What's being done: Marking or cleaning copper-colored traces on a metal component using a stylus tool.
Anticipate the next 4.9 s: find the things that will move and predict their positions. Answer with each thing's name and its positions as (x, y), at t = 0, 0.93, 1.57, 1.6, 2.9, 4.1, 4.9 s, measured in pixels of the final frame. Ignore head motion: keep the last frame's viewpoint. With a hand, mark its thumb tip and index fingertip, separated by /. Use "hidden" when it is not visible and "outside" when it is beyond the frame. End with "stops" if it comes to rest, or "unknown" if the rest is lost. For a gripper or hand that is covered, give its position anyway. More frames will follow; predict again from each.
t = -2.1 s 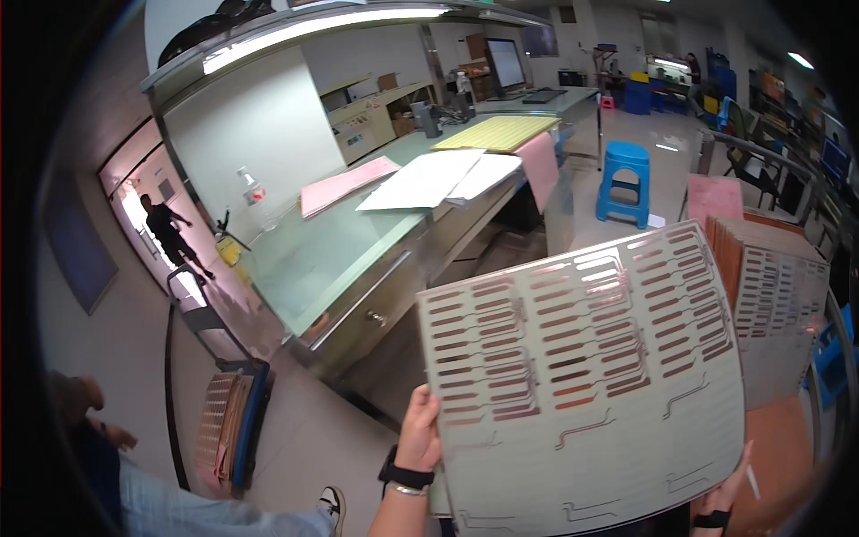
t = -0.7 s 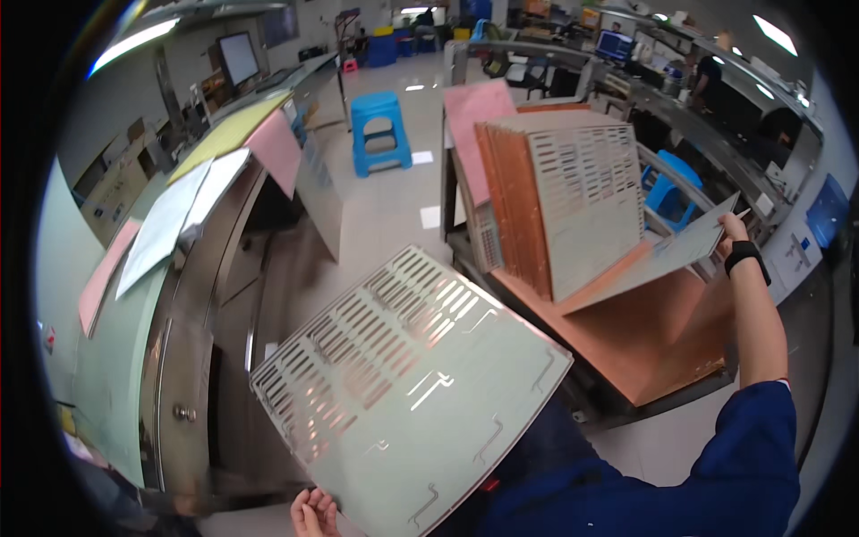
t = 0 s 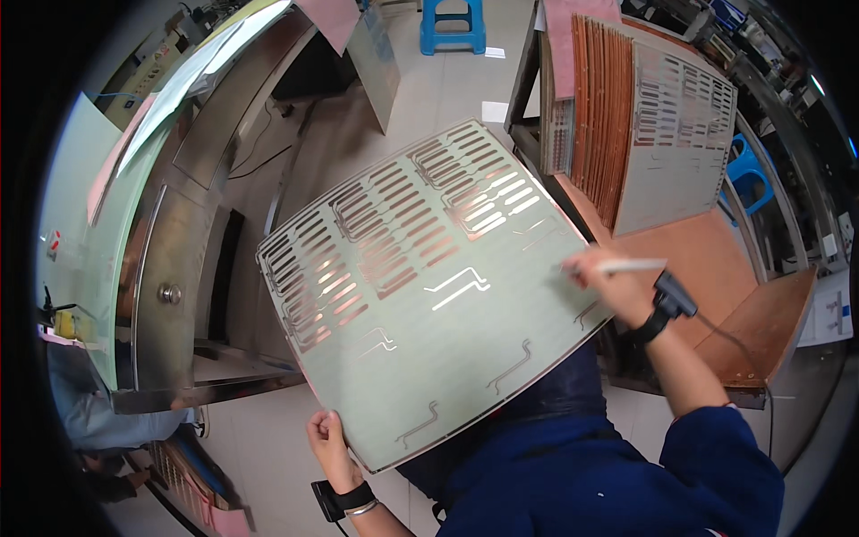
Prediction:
pale green panel with copper traces: (436, 289) (437, 288) (436, 287) (436, 288) (422, 292) (415, 297) (418, 300)
white stylus tool: (620, 266) (593, 338) (595, 334) (594, 339) (419, 403) (497, 420) (522, 394)
left hand: (329, 414)/(326, 411) (328, 413)/(331, 418) (328, 412)/(332, 416) (327, 412)/(331, 417) (329, 414)/(346, 416) (345, 404)/(353, 412) (344, 405)/(352, 415)
right hand: (578, 267)/(567, 270) (557, 332)/(560, 327) (558, 334)/(560, 330) (557, 335)/(560, 331) (398, 407)/(382, 398) (465, 432)/(460, 428) (485, 405)/(486, 398)

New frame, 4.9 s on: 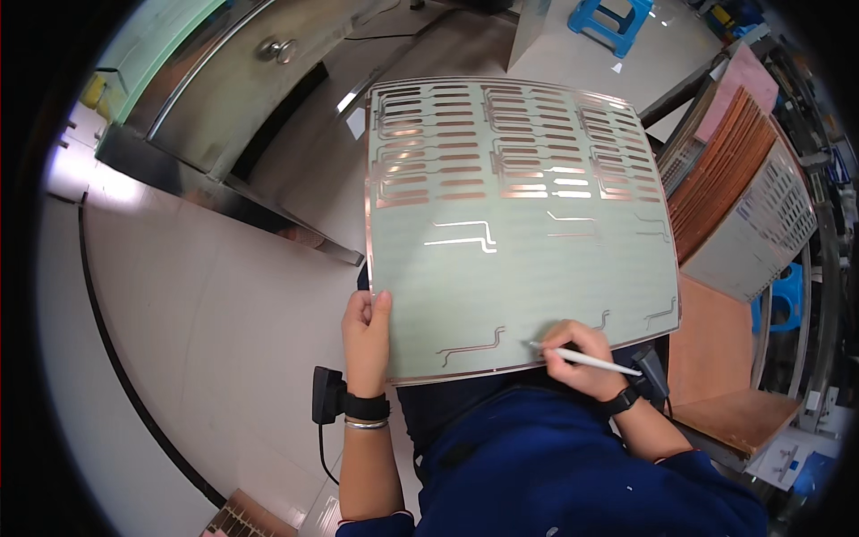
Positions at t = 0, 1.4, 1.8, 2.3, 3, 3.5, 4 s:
white stylus tool: (587, 360) (588, 348) (589, 346) (637, 315) (636, 310) (641, 298) (657, 284)
left hand: (385, 292)/(385, 307) (378, 291)/(383, 308) (379, 291)/(382, 308) (349, 266)/(351, 277) (350, 218)/(350, 223) stops
right hand: (545, 356)/(548, 349) (549, 346)/(553, 340) (549, 343)/(552, 338) (613, 295)/(615, 290) (615, 288)/(619, 287) (624, 275)/(628, 277) (643, 257)/(646, 259)

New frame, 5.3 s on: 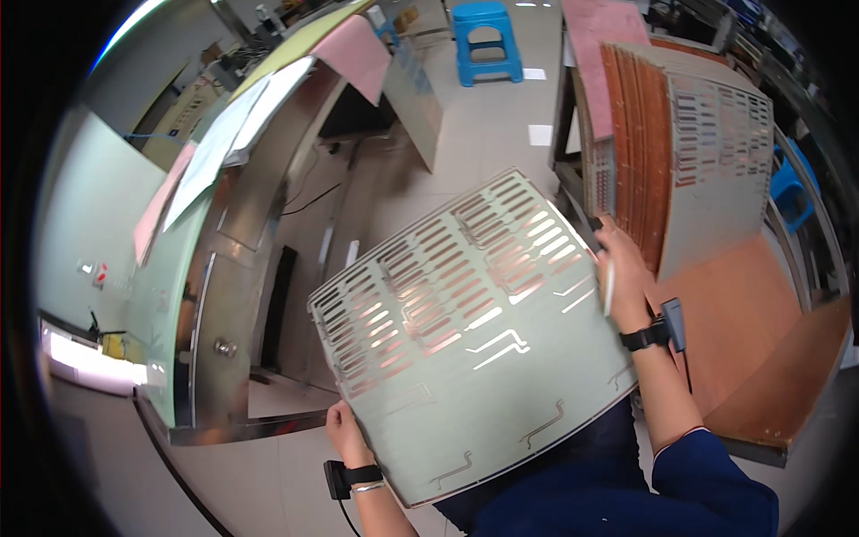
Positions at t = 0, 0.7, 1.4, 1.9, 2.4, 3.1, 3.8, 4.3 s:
pale green panel with copper traces: (476, 336) (462, 363) (459, 341) (506, 360) (480, 357) (473, 365) (473, 369) (477, 356)
white stylus tool: (608, 287) (630, 244) (724, 231) (708, 250) (694, 266) (582, 425) (576, 439) (614, 406)
left hand: (343, 402)/(350, 406) (330, 436)/(345, 439) (292, 436)/(293, 422) (330, 432)/(319, 410) (348, 432)/(346, 407) (347, 421)/(347, 414) (350, 421)/(345, 415) (345, 423)/(351, 430)
right hand: (602, 254)/(602, 238) (602, 234)/(596, 224) (698, 187)/(677, 178) (680, 197)/(673, 185) (669, 244)/(658, 225) (542, 435)/(546, 429) (536, 439)/(542, 434) (577, 398)/(578, 390)

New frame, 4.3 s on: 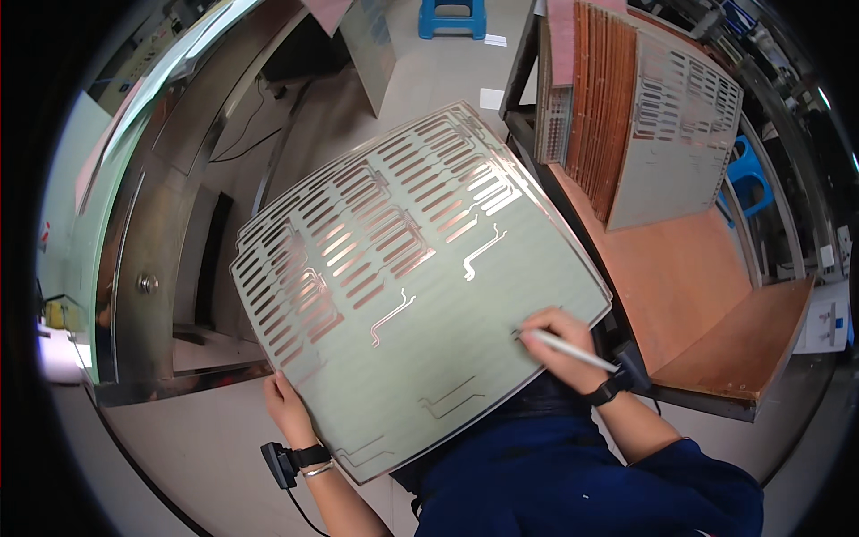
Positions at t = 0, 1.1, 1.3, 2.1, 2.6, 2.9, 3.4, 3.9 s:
pale green panel with copper traces: (416, 298) (409, 299) (411, 298) (412, 300) (407, 301) (409, 294) (410, 288) (408, 266)
white stylus tool: (568, 349) (585, 329) (558, 323) (568, 317) (598, 293) (602, 265) (613, 231) (652, 246)
left hand: (277, 372)/(284, 381) (273, 374)/(283, 385) (274, 373)/(284, 383) (274, 374)/(283, 389) (275, 375)/(284, 384) (271, 386)/(282, 389) (273, 410)/(288, 402) (248, 392)/(269, 390)
right hand: (527, 338)/(528, 330) (546, 314)/(552, 311) (520, 310)/(527, 307) (530, 297)/(537, 297) (568, 273)/(573, 270) (591, 230)/(584, 220) (588, 206)/(581, 203) (619, 222)/(609, 221)

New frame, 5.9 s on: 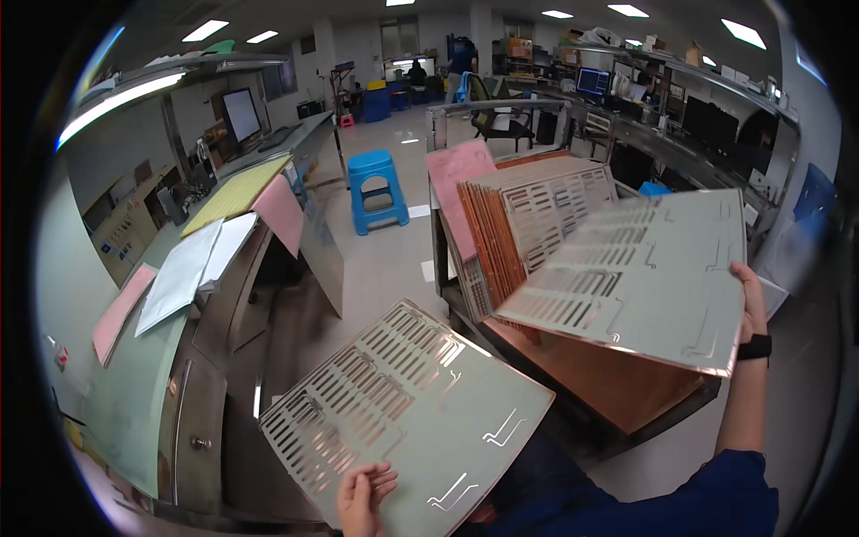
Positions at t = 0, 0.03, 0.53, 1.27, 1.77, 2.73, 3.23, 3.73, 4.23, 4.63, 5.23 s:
pale green panel with copper traces: (638, 275) (644, 277) (561, 248) stops
pale green panel with copper traces: (407, 416) (407, 417) (403, 436) stops
white stylus tool: hidden hidden hidden (505, 415) (488, 463) (500, 452) (488, 460) (489, 457) (488, 456) (497, 451) (495, 450)
left hand: (361, 472)/(372, 463) (351, 480)/(361, 472) (319, 534)/(326, 526) outside stops
right hand: (728, 260)/(707, 261) (725, 260)/(705, 261) (668, 205)/(657, 214) (470, 430)/(469, 431) (458, 480)/(461, 475) (468, 470)/(474, 465) (460, 478)/(461, 472) (460, 477)/(463, 471) (458, 475)/(462, 469) (469, 472)/(472, 466) (469, 472)/(472, 467)

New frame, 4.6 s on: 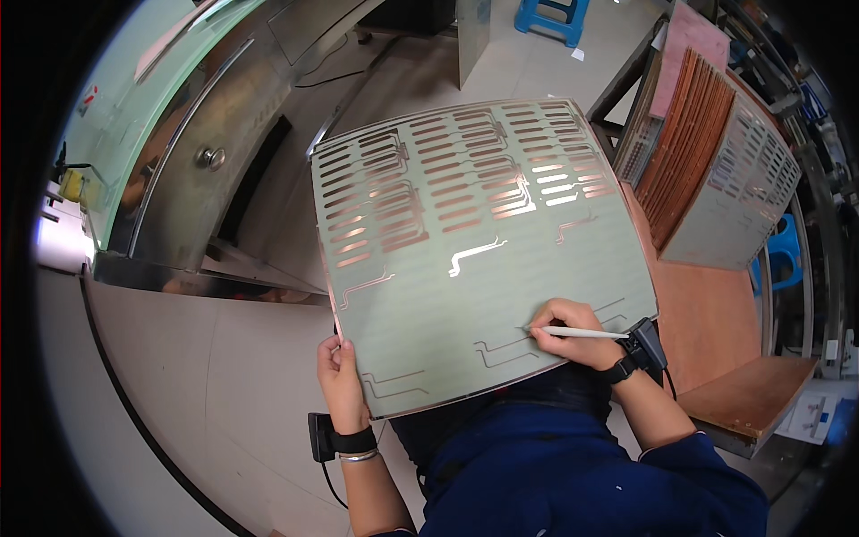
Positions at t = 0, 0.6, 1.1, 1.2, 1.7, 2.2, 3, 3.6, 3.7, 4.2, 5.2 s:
white stylus tool: (578, 332) (577, 328) (589, 353) (585, 353) (628, 283) (618, 265) (617, 340) (598, 353) (597, 353) (596, 344) (621, 367)
left hand: (346, 340)/(347, 338) (344, 341)/(345, 337) (343, 339)/(345, 336) (342, 339)/(344, 337) (337, 343)/(340, 340) (334, 345)/(335, 342) (336, 347)/(331, 342) (520, 382)/(557, 359) stops
right hand: (534, 333)/(540, 329) (533, 333)/(539, 329) (548, 362)/(553, 358) (545, 362)/(550, 357) (598, 264)/(601, 261) (591, 247)/(595, 246) (591, 328)/(592, 319) (580, 331)/(582, 323) (580, 331)/(583, 325) (577, 323)/(580, 316) (603, 344)/(606, 335)

